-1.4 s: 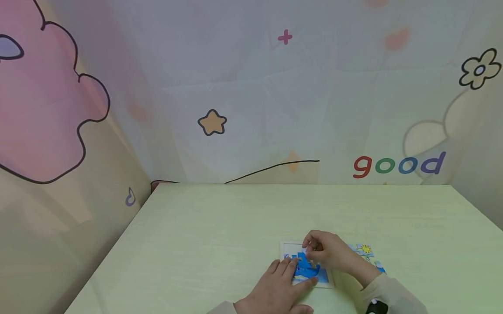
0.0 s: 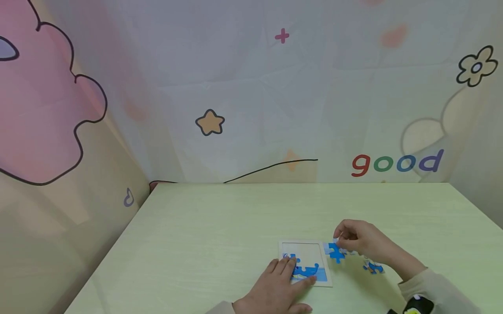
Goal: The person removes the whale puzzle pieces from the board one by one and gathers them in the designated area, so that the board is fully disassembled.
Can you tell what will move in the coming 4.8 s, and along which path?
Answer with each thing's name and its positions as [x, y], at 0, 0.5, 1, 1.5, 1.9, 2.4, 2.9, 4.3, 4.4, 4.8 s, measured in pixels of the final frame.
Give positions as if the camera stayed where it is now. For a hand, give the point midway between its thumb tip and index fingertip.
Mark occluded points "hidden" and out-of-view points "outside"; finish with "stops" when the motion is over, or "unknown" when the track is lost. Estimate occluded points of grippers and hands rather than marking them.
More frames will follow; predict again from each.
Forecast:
blue cross-shaped whale puzzle piece: [336, 253] [348, 260] [354, 267] [356, 267] [357, 268] stops
right hand: [331, 237] [341, 242] [347, 248] [349, 250] [348, 249] [340, 242] [323, 237] [297, 251] stops

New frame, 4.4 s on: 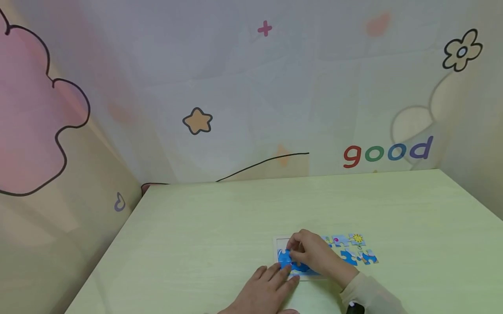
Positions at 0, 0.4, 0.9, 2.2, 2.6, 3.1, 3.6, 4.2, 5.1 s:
blue and white whale-head puzzle piece: [284, 258] [284, 257] [285, 255] [311, 248] [322, 250] [330, 254] [331, 258] [330, 258] [328, 262]
right hand: [289, 246] [288, 244] [288, 242] [311, 235] [321, 238] [328, 242] [329, 245] [328, 247] [318, 247]

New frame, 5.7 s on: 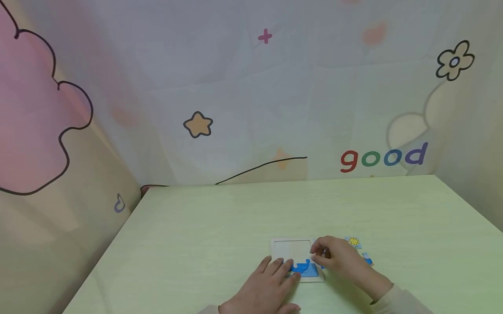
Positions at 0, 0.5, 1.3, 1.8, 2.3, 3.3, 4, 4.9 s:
right hand: [309, 251] [307, 255] [308, 255] [308, 254] [306, 255] [305, 261] stops

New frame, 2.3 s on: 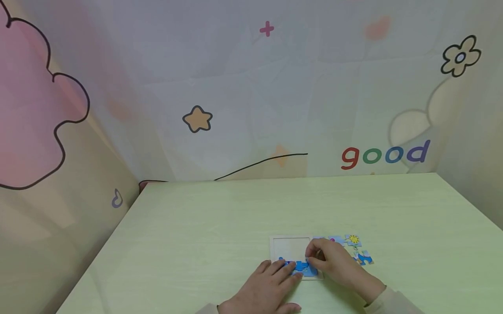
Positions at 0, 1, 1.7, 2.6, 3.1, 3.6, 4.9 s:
light blue sea corner puzzle piece: [310, 269] [310, 271] [310, 270] [311, 271] [311, 272] [312, 275] [354, 267]
right hand: [306, 252] [305, 258] [305, 258] [306, 260] [306, 259] [307, 257] [343, 248]

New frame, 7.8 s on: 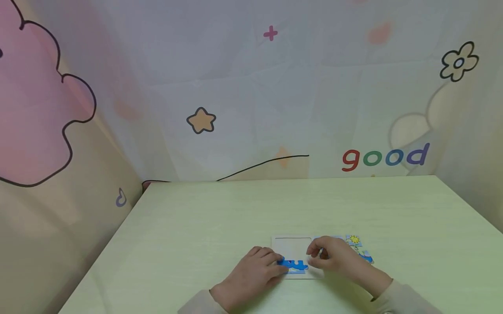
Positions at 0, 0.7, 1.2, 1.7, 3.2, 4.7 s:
blue whale-belly edge puzzle piece: [297, 267] [295, 266] [295, 266] [299, 262] [348, 271] [355, 277]
right hand: [306, 253] [298, 260] [298, 257] [302, 249] [343, 256] [348, 261]

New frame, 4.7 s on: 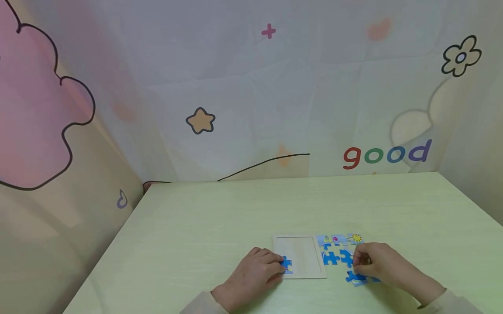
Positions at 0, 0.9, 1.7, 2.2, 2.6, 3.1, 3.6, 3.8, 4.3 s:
right hand: [350, 260] [327, 250] [303, 250] [292, 254] [287, 255] [285, 254] [286, 253] [285, 253] [289, 249]

